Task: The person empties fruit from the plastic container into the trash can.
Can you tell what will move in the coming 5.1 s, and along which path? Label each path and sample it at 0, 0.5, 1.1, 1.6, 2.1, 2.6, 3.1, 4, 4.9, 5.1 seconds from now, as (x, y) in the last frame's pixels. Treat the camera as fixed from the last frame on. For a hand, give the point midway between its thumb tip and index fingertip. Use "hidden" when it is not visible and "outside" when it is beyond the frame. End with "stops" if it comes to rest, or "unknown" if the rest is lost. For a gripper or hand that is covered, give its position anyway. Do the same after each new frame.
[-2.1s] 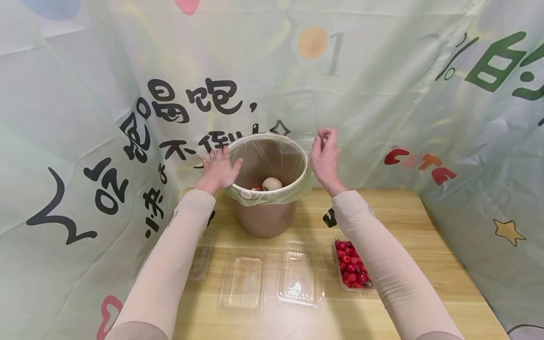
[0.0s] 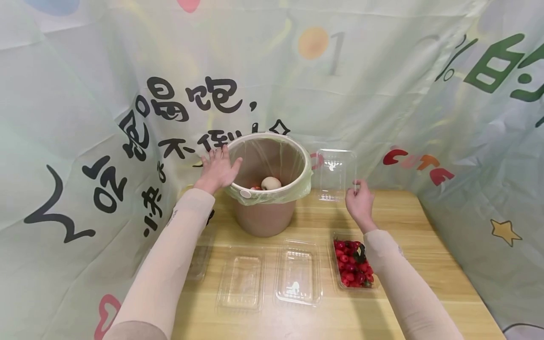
clear plastic container: (335, 175) (334, 187) (330, 202) (330, 208) stops
right hand: (358, 186) (357, 196) (356, 209) (355, 213) (356, 215) (363, 213) (378, 226) (377, 251) stops

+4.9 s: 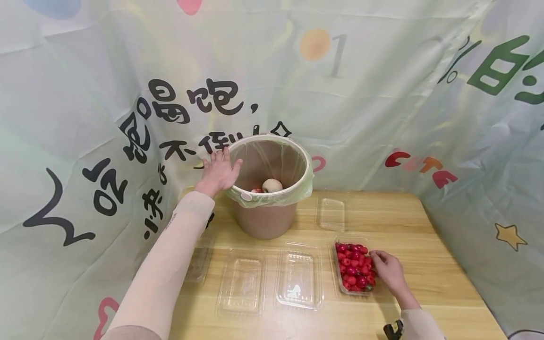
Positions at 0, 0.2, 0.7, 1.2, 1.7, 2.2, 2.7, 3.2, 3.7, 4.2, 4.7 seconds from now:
clear plastic container: (355, 266) (355, 266) (357, 267) (359, 266) (360, 260) (361, 244) (357, 229) (354, 220) (352, 204) (350, 192) (346, 178)
bunch of red cherries: (355, 266) (355, 266) (357, 267) (359, 267) (361, 259) (361, 243) (357, 228) (354, 218) (352, 202) (350, 190) (346, 176)
right hand: (379, 255) (379, 256) (382, 258) (384, 257) (386, 251) (387, 234) (382, 221) (379, 211) (377, 193) (375, 184) (370, 169)

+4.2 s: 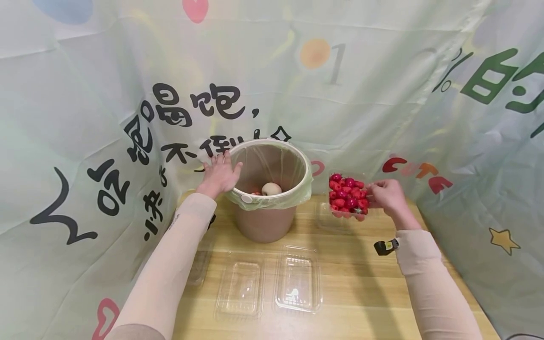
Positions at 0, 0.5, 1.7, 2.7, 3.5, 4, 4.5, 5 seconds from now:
clear plastic container: (348, 195) (345, 182) (323, 161) (286, 150) (278, 149) stops
bunch of red cherries: (348, 194) (345, 180) (323, 159) (286, 150) (278, 151) stops
right hand: (372, 188) (368, 173) (348, 157) (312, 143) (303, 138) stops

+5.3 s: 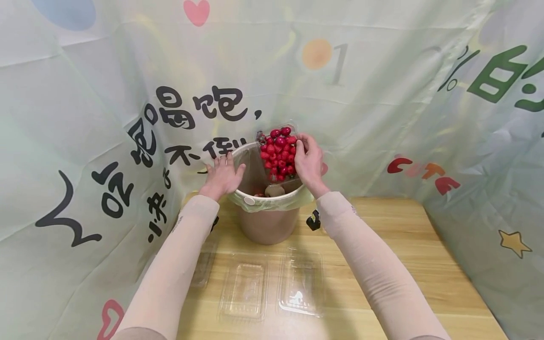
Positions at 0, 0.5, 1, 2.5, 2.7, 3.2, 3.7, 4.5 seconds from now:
clear plastic container: (278, 151) (279, 149) (280, 148) (280, 146) (280, 146) (280, 145) (282, 144) (295, 141)
bunch of red cherries: (279, 154) (279, 154) (280, 154) (279, 172) (280, 167) hidden hidden hidden
right hand: (302, 138) (301, 136) (301, 134) (301, 134) (301, 133) (302, 132) (305, 130) (326, 127)

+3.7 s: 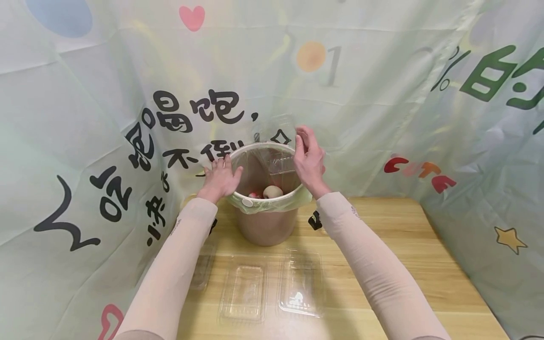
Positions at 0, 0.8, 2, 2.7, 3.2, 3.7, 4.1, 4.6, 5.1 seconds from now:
clear plastic container: (279, 145) (291, 143) (317, 151) (340, 162) (348, 177) (351, 194) (354, 208) (356, 225) (355, 242)
right hand: (301, 132) (321, 128) (349, 137) (368, 152) (372, 167) (379, 185) (381, 199) (383, 217) (381, 230)

